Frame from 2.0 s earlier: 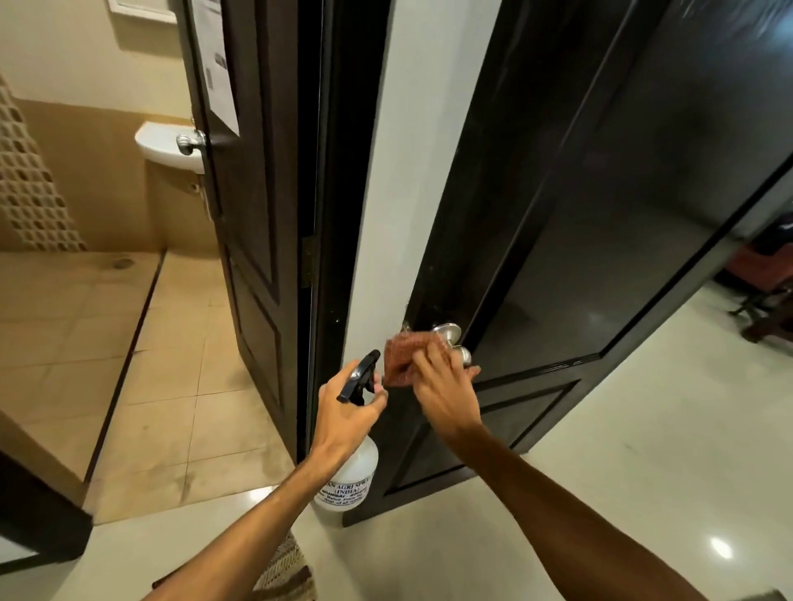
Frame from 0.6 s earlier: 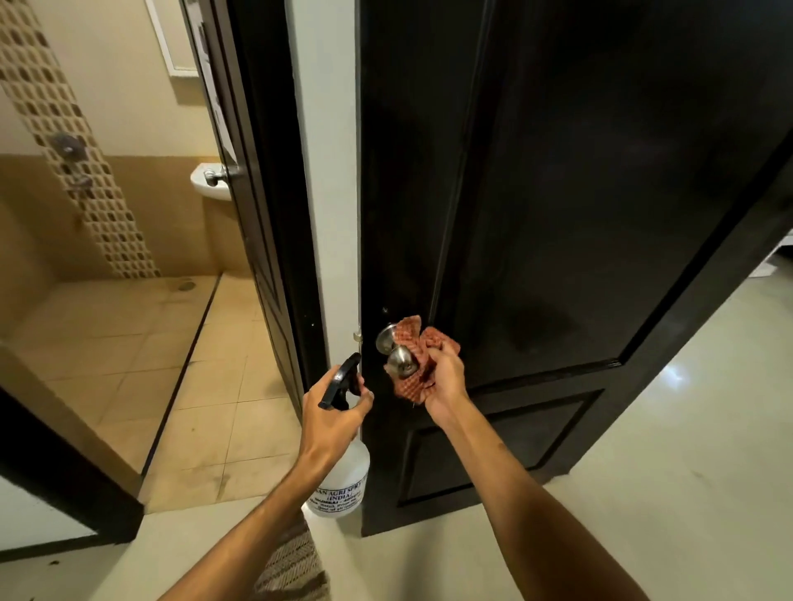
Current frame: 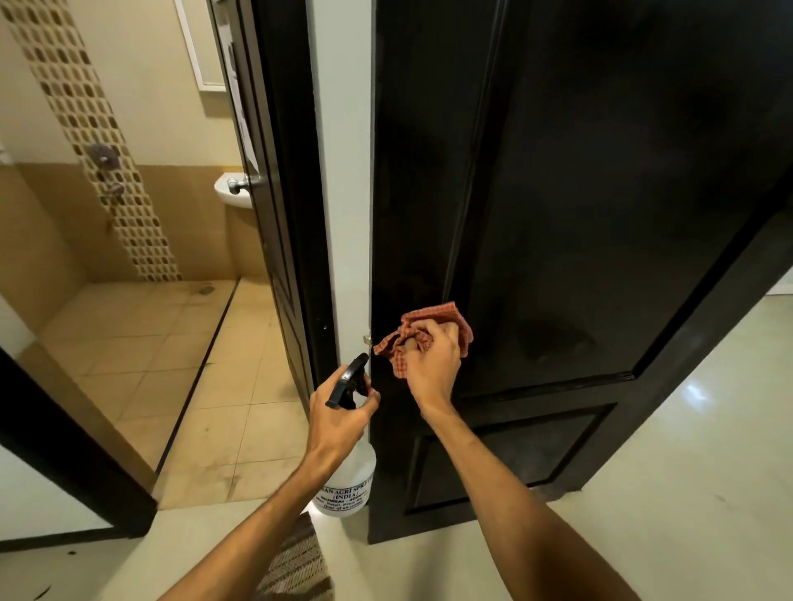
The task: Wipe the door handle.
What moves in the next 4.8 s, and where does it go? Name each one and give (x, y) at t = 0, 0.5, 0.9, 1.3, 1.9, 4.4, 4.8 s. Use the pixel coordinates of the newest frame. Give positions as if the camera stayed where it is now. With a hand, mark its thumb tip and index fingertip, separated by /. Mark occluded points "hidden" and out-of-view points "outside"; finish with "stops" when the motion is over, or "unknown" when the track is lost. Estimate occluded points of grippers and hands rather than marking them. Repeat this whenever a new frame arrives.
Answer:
white spray bottle with black trigger: (347, 459) (326, 463) (311, 470) (310, 466) (308, 469) (301, 467) (303, 475)
red checkered cloth: (425, 335) (389, 368) (399, 362) (409, 356) (409, 362) hidden (428, 367)
left hand: (376, 392)/(370, 387) (355, 391)/(349, 385) (342, 398)/(338, 389) (340, 395)/(336, 386) (334, 396)/(328, 387) (330, 393)/(325, 382) (334, 398)/(328, 389)
right hand: (412, 342)/(409, 331) (414, 377)/(400, 369) unknown

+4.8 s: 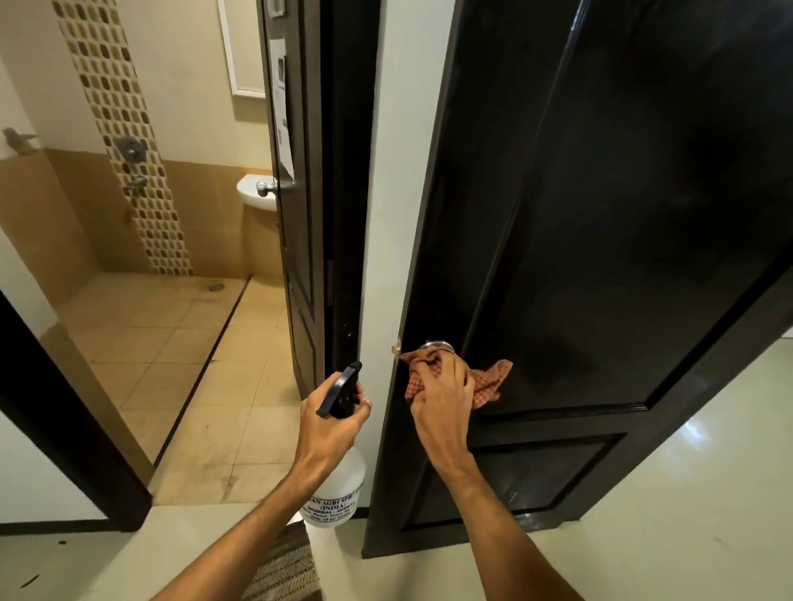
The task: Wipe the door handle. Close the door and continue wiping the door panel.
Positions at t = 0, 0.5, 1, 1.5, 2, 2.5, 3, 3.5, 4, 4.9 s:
white spray bottle with black trigger: (336, 471) (333, 461) (336, 465) (333, 474) (344, 477) (355, 518) outside outside outside outside
red checkered cloth: (456, 375) (438, 368) (455, 353) (429, 393) (443, 376) (515, 476) outside outside outside hidden
dark paneled door with silver knob: (601, 223) (601, 223) (601, 223) (601, 223) (611, 220) (654, 289) outside outside outside outside
left hand: (368, 398)/(364, 388) (360, 391)/(356, 382) (365, 394)/(360, 383) (363, 401)/(359, 391) (373, 404)/(370, 397) (405, 447)/(403, 437) (521, 574)/(530, 558) outside outside outside
right hand: (423, 392)/(417, 367) (447, 357)/(450, 348) (458, 351)/(461, 338) (461, 376)/(433, 370) (442, 358)/(457, 349) (513, 461)/(531, 446) outside outside unknown

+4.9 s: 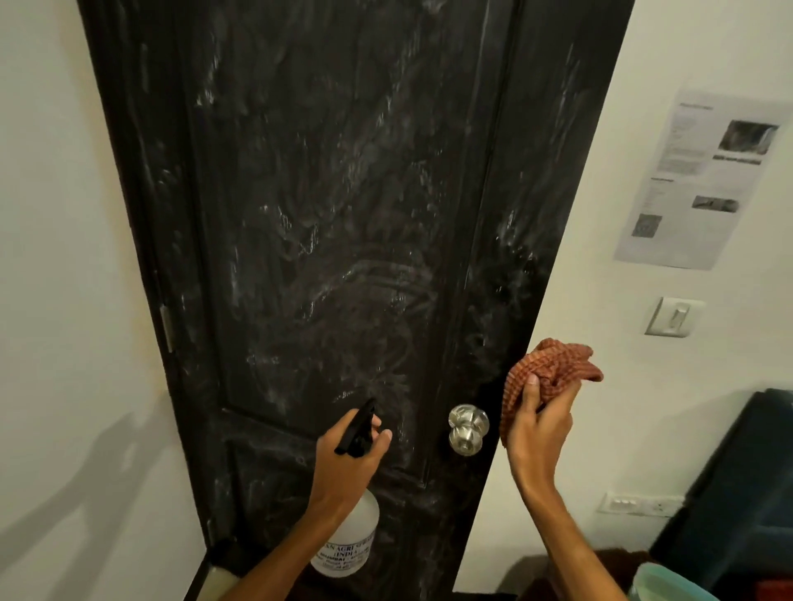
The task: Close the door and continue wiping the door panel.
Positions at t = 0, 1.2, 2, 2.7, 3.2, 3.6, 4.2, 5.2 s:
white spray bottle with black trigger: (348, 514) (296, 387) (363, 233) (406, 8) outside outside outside outside
red checkered cloth: (545, 375) (454, 298) (512, 134) outside outside outside outside outside
dark paneled door with silver knob: (353, 223) (328, 205) (406, 39) stops
left hand: (385, 434)/(381, 432) (344, 323)/(334, 333) (416, 153)/(400, 173) outside outside outside outside outside
right hand: (535, 377)/(560, 359) (430, 308)/(466, 278) (472, 165)/(496, 132) outside outside outside outside outside

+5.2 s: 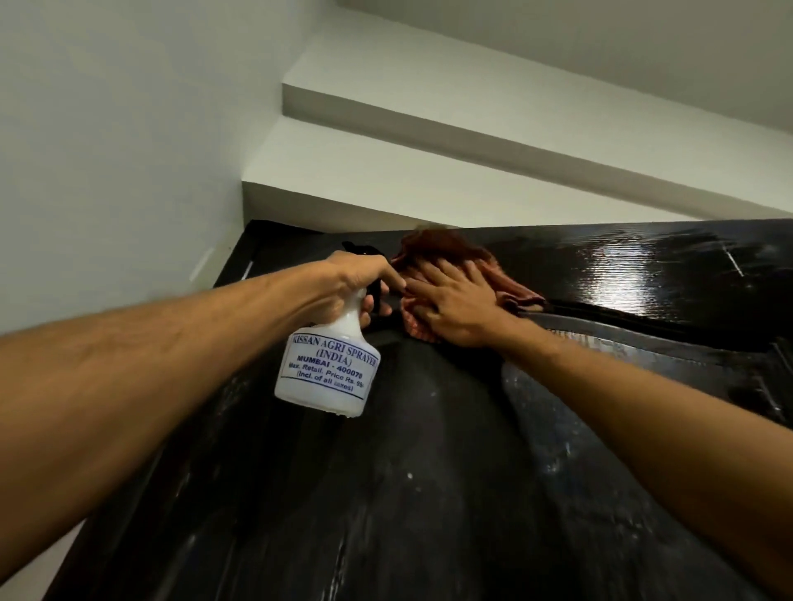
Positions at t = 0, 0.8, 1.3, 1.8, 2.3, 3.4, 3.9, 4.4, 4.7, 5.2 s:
white spray bottle with black trigger: (335, 344) (194, 355) (174, 337) (229, 342) (464, 344) (598, 308) (416, 318) (304, 303) (260, 299) (195, 314)
red checkered cloth: (461, 280) (322, 279) (312, 263) (394, 286) (651, 264) (712, 269) (563, 253) (447, 270) (406, 250) (317, 258)
left hand: (402, 288)/(389, 293) (266, 303)/(262, 307) (239, 291)/(237, 292) (300, 284)/(293, 292) (531, 279)/(519, 286) (666, 249)/(652, 252) (475, 262)/(462, 265) (365, 252)/(354, 256) (315, 252)/(305, 257) (256, 264)/(251, 271)
right hand: (413, 298)/(401, 268) (281, 298)/(272, 273) (245, 289)/(252, 255) (351, 297)/(343, 267) (602, 265)/(598, 237) (641, 280)/(624, 243) (522, 256)/(516, 228) (398, 284)/(389, 253) (355, 262)/(352, 234) (269, 270)/(270, 244)

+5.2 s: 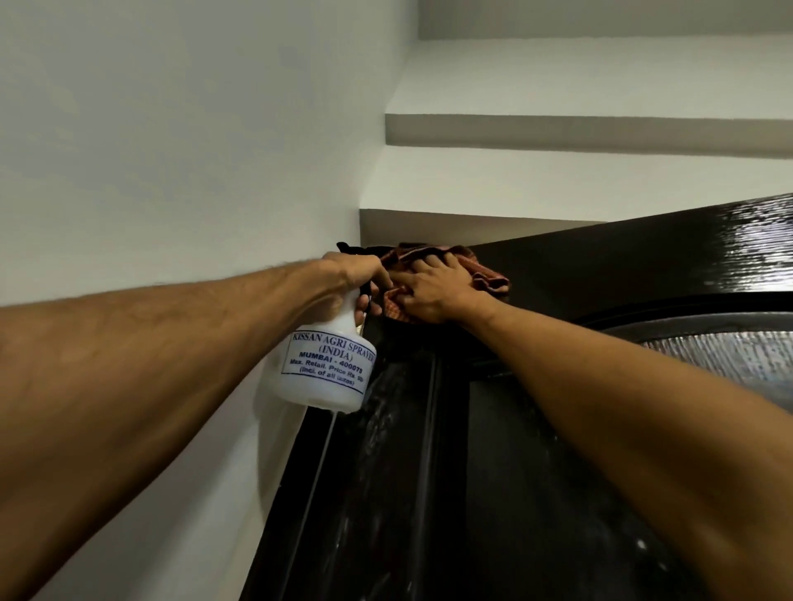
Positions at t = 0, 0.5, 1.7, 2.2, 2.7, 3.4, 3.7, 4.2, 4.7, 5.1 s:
white spray bottle with black trigger: (332, 343) (305, 353) outside outside outside outside outside outside outside outside
red checkered cloth: (440, 278) (437, 310) outside outside outside outside outside (684, 381) (518, 469) (485, 432)
left hand: (387, 287)/(383, 295) (369, 293)/(365, 303) outside outside outside outside (792, 516)/(764, 527) (547, 485)/(524, 488) (434, 491)/(426, 495) (368, 471)/(360, 478)
right hand: (394, 295)/(389, 269) (383, 336)/(375, 302) outside outside outside outside outside/(744, 426) (604, 398)/(578, 354) (475, 521)/(456, 482) (448, 463)/(434, 434)

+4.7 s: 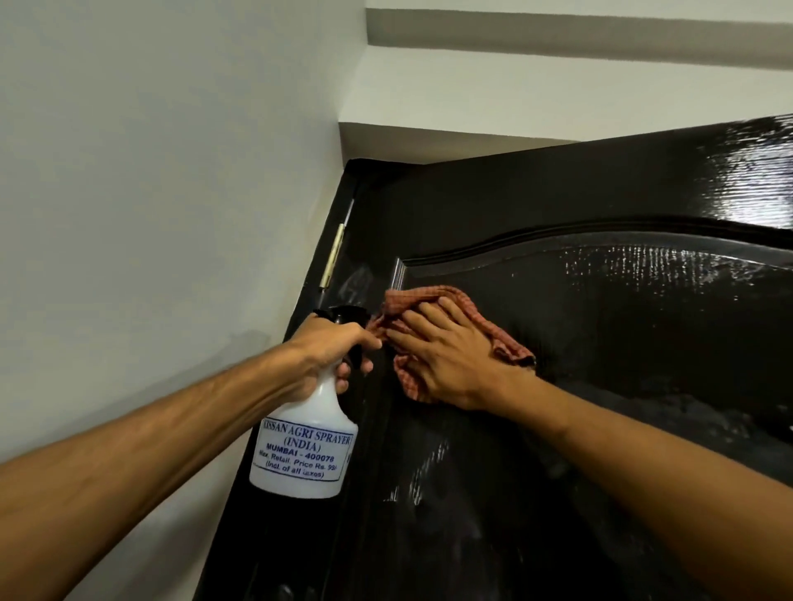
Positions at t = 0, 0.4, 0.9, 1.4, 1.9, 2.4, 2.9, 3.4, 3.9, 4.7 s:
white spray bottle with black trigger: (311, 419) (279, 410) (261, 422) (223, 449) (269, 468) (449, 452) outside outside outside outside
red checkered cloth: (446, 337) (428, 313) (369, 285) (360, 361) (430, 357) (708, 328) outside outside outside (551, 462)
left hand: (377, 344)/(373, 348) (336, 334)/(332, 338) (322, 343)/(315, 349) (293, 368)/(287, 374) (347, 372)/(338, 378) (546, 354)/(527, 367) outside outside (778, 544)/(743, 558) (492, 474)/(475, 481)
right hand: (409, 366)/(405, 346) (396, 332)/(393, 315) (332, 311)/(326, 285) (305, 397)/(289, 364) (407, 379)/(397, 358) (654, 332)/(645, 278) outside outside outside (507, 483)/(482, 434)

